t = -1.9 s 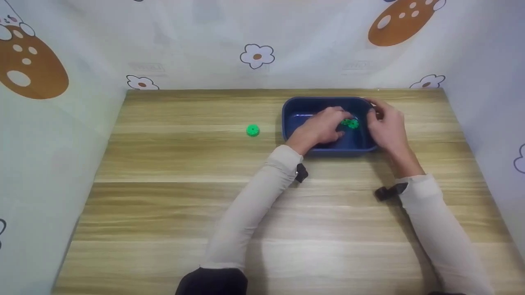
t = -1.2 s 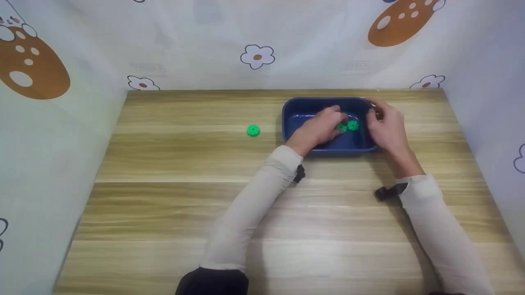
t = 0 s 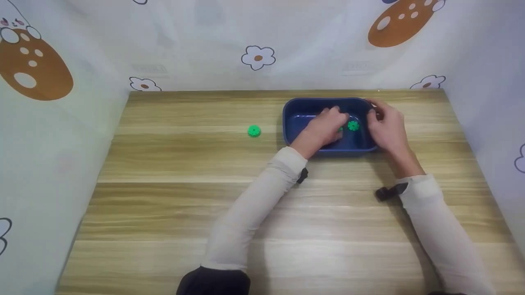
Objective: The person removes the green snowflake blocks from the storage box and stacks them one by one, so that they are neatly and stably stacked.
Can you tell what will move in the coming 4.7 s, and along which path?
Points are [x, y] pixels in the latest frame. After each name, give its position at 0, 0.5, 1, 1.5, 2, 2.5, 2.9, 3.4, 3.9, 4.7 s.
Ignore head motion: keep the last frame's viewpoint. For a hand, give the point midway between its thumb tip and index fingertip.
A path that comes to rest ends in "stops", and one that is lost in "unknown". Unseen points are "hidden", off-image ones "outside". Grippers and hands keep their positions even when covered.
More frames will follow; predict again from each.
green snowflake block: [339, 129] [337, 130] [342, 130] [339, 127] [324, 121] [298, 116] [280, 115] [262, 114] [253, 122] [253, 127]
left hand: [339, 130] [339, 130] [341, 133] [338, 132] [326, 125] [302, 118] [284, 117] [266, 118] [256, 124] [255, 130]

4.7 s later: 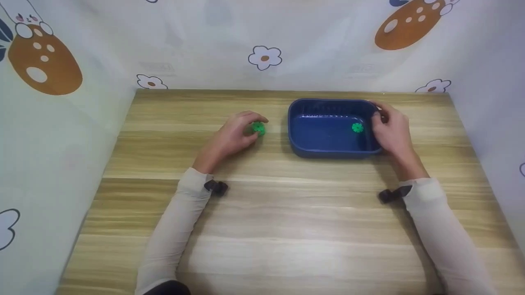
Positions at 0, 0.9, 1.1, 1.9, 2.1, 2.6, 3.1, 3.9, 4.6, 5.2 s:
left hand: [260, 130] [260, 131] [260, 131] [259, 131] [259, 131] [260, 128] [267, 122] [307, 118] [338, 124] [353, 133]

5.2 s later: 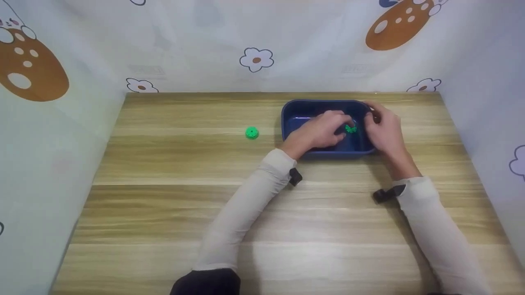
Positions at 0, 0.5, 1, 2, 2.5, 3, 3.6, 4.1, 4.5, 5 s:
green snowflake block: [350, 128] [349, 132] [347, 136] [342, 140] [342, 132] [342, 124] [322, 125] [309, 128] [291, 128] [268, 124]
left hand: [346, 133] [348, 138] [346, 139] [344, 136] [348, 131] [341, 129] [324, 130] [312, 134] [293, 133] [271, 129]

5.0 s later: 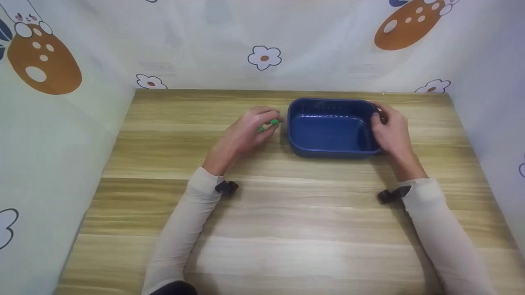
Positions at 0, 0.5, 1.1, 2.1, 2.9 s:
green snowflake block: [275, 122] [259, 121] [257, 127] stops
left hand: [277, 127] [261, 125] [257, 131] stops

